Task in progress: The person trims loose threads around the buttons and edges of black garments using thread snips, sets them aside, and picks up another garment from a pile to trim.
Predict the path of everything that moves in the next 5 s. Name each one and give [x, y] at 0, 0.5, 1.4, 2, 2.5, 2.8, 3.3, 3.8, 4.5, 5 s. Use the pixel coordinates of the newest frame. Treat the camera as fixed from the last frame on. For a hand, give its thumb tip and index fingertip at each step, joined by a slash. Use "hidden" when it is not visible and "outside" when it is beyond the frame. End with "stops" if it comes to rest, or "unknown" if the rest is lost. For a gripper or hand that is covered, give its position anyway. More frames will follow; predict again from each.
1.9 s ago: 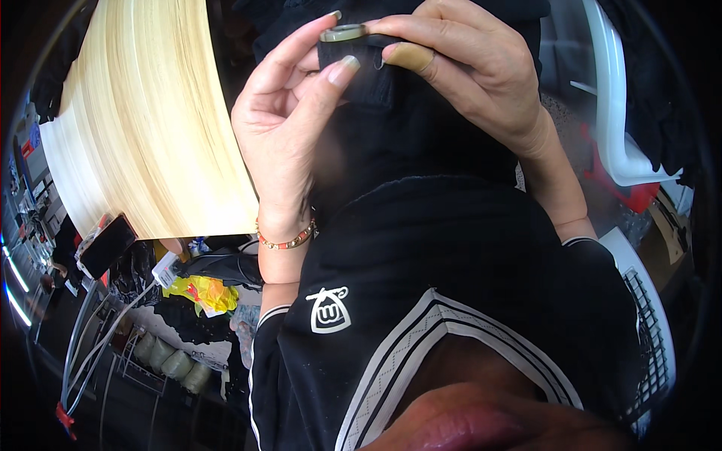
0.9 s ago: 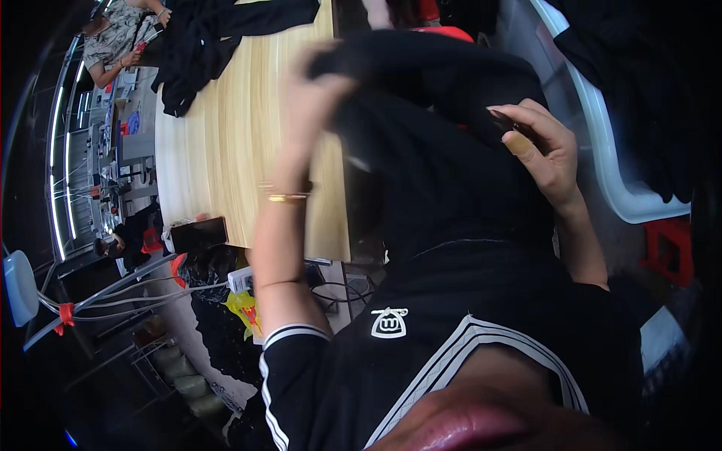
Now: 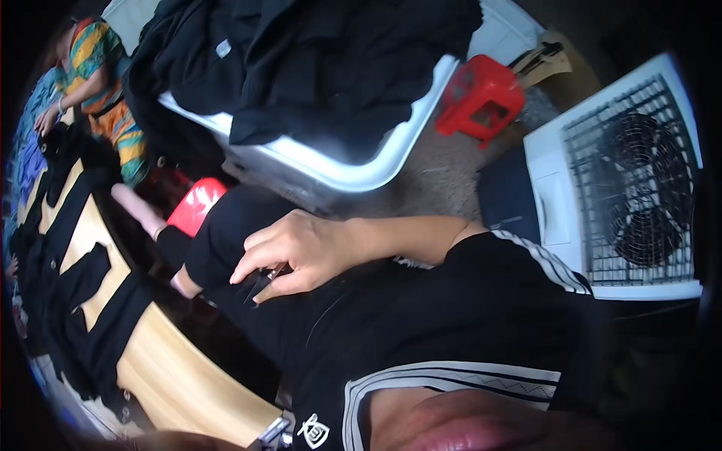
black buttoned cardigan: [338, 62] [338, 62] [329, 38] [291, 64] [280, 175] [266, 184] [285, 216] [250, 272] [246, 275] [278, 245]
black thread snips: [266, 280] [267, 130] [272, 172] [278, 202] [293, 349] [443, 164] [405, 76] [152, 263] [230, 248] [253, 189]
left hand: [107, 293]/[95, 269] [159, 269]/[144, 249] [141, 298]/[121, 283] [124, 178]/[162, 139] [187, 263]/[174, 228] [124, 334]/[130, 317] [273, 325]/[245, 307] [192, 344]/[148, 329] [175, 352]/[168, 327] [221, 289]/[206, 275]
right hand: [266, 296]/[241, 278] [264, 134]/[254, 122] outside [274, 229]/[279, 191] [307, 355]/[251, 344] [395, 217]/[363, 156] [389, 80]/[377, 66] [160, 267]/[132, 280] [218, 251]/[194, 250] [251, 183]/[216, 190]

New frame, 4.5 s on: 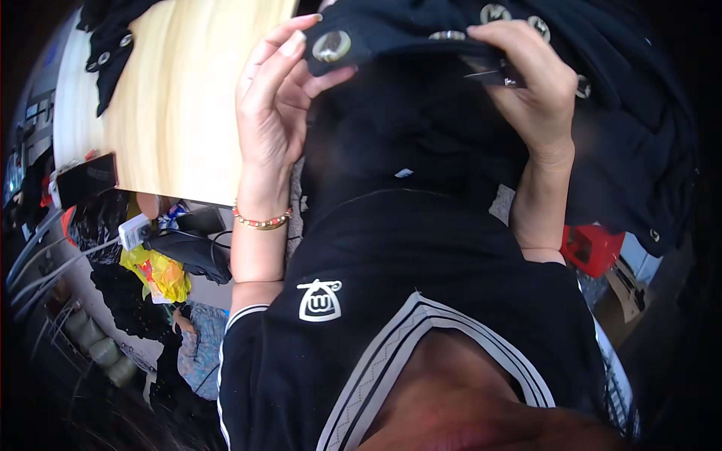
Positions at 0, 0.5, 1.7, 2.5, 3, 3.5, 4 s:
black buttoned cardigan: [451, 96] [494, 110] [482, 140] [488, 152] [486, 153] [483, 155] [494, 131]
black thread snips: [496, 74] [561, 91] [527, 127] [505, 127] [495, 125] [484, 121] [568, 109]
left hand: [280, 43]/[308, 16] [428, 72]/[430, 44] [437, 105]/[443, 78] [441, 115]/[441, 88] [439, 115]/[437, 91] [434, 117]/[433, 94] [387, 103]/[398, 84]
right hand: [472, 54]/[473, 26] [558, 82]/[546, 45] [488, 126]/[509, 96] [486, 130]/[504, 98] [483, 125]/[495, 105] [481, 125]/[495, 107] [543, 108]/[570, 87]

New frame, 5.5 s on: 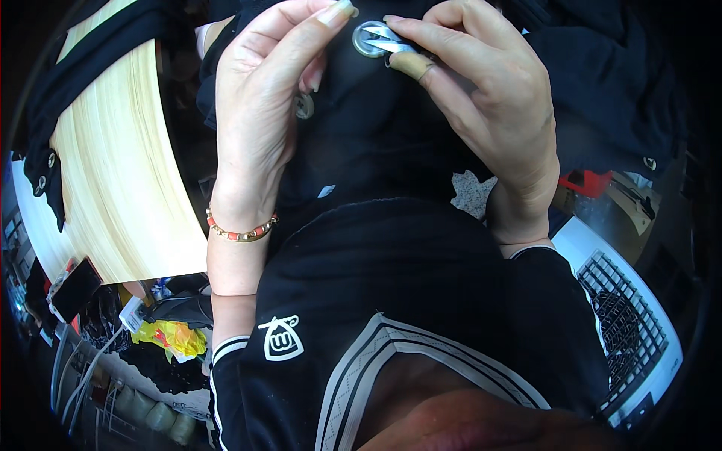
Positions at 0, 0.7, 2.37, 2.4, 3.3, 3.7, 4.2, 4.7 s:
black buttoned cardigan: [384, 118] [398, 127] [378, 135] [378, 136] [382, 136] [381, 137] [430, 110] [408, 135]
black thread snips: [400, 44] [429, 41] [398, 65] [398, 65] [403, 72] [400, 75] [493, 38] [396, 39]
left hand: [308, 16]/[321, 2] [368, 73]/[357, 55] [314, 63]/[324, 35] [318, 63]/[332, 35] [338, 61]/[335, 52] [343, 51]/[340, 40] [371, 94]/[373, 70] [361, 145]/[373, 133]
right hand: [404, 52]/[401, 15] [424, 57]/[423, 16] [405, 81]/[398, 43] [406, 80]/[399, 42] [403, 76]/[397, 40] [398, 69]/[397, 40] [455, 44]/outside [361, 25]/outside

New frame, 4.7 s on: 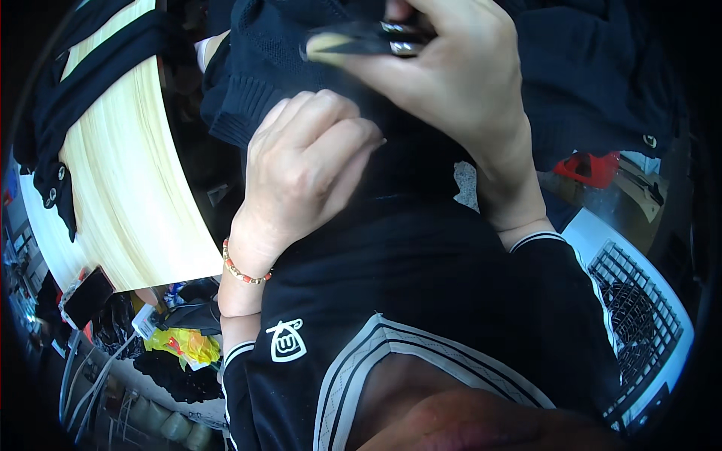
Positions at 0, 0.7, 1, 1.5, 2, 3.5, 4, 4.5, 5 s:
black buttoned cardigan: [395, 130] [402, 124] [396, 139] [403, 140] [392, 145] [375, 145] [370, 151] [362, 107] [370, 128]
black thread snips: [372, 39] [474, 26] [468, 40] hidden hidden [444, 41] [417, 69] [448, 11] [441, 19]
left hand: [355, 144]/[363, 131] [356, 86]/[345, 64] [368, 83]/[356, 63] [351, 98]/[361, 84] [323, 127]/[320, 121] [334, 97]/[326, 91] [318, 113]/[309, 104] [256, 100]/[241, 85] [356, 63]/[328, 46]
right hand: [339, 31]/outside outside/[417, 33] [407, 9]/[387, 46] [411, 7]/[392, 36] outside [389, 34]/[385, 45] [396, 2]/[363, 2] [426, 15]/[403, 17] [418, 24]/[371, 20]

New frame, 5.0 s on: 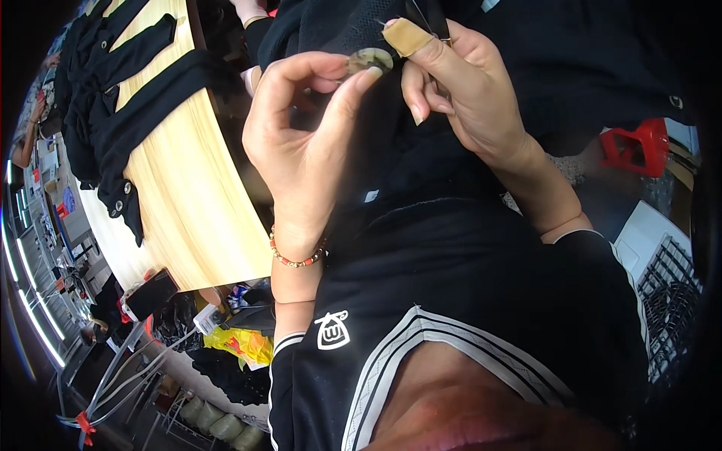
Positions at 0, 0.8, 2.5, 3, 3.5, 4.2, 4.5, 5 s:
black buttoned cardigan: [389, 130] [414, 128] [414, 143] [418, 131] [411, 139] [417, 138] [422, 129] [441, 116]
black thread snips: [429, 20] [494, 61] [429, 92] [460, 54] [438, 80] [425, 68] [479, 49] [533, 44]
left hand: [366, 75]/[339, 66] [363, 89]/[346, 74] [371, 102]/[370, 88] [372, 96]/[360, 75] [355, 70]/[353, 48] [372, 77]/[370, 56] [375, 74]/[367, 45] [273, 62]/[277, 54]
right hand: [408, 31]/[372, 36] [473, 66]/[483, 28] [437, 92]/[414, 63] [444, 74]/[440, 16] [438, 94]/[426, 47] [427, 74]/[418, 37] [443, 65]/[445, 19] [498, 41]/outside

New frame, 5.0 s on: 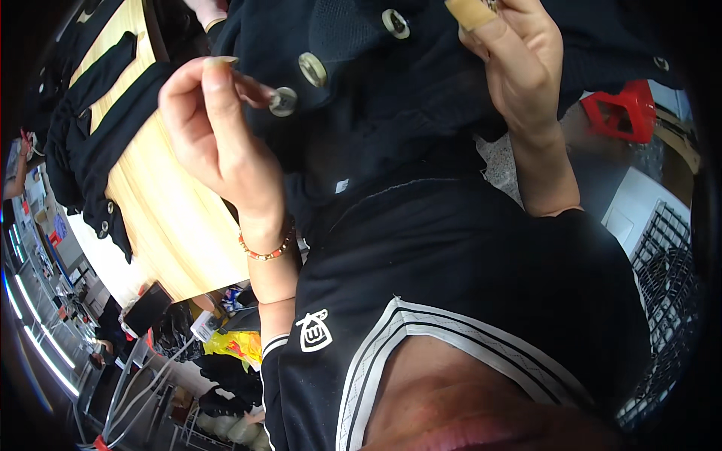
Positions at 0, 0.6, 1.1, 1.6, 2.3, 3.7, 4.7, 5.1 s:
black buttoned cardigan: [395, 96] [385, 98] [403, 102] [396, 109] [391, 115] [409, 109] [412, 114] [410, 115]
black thread snips: [490, 6] [463, 29] [458, 30] [459, 25] hidden hidden [450, 60] [444, 56]
left hand: [211, 69]/[215, 60] [301, 59]/[289, 42] [364, 42]/[371, 13] [364, 62]/[376, 29] [349, 68]/[346, 51] [332, 69]/[312, 51] [345, 65]/[337, 43] [356, 63]/[349, 40]
right hand: [450, 7]/outside [423, 27]/outside [414, 36]/outside [412, 21]/outside [411, 24]/outside [421, 8]/outside [446, 83]/[429, 25] [442, 75]/[429, 19]

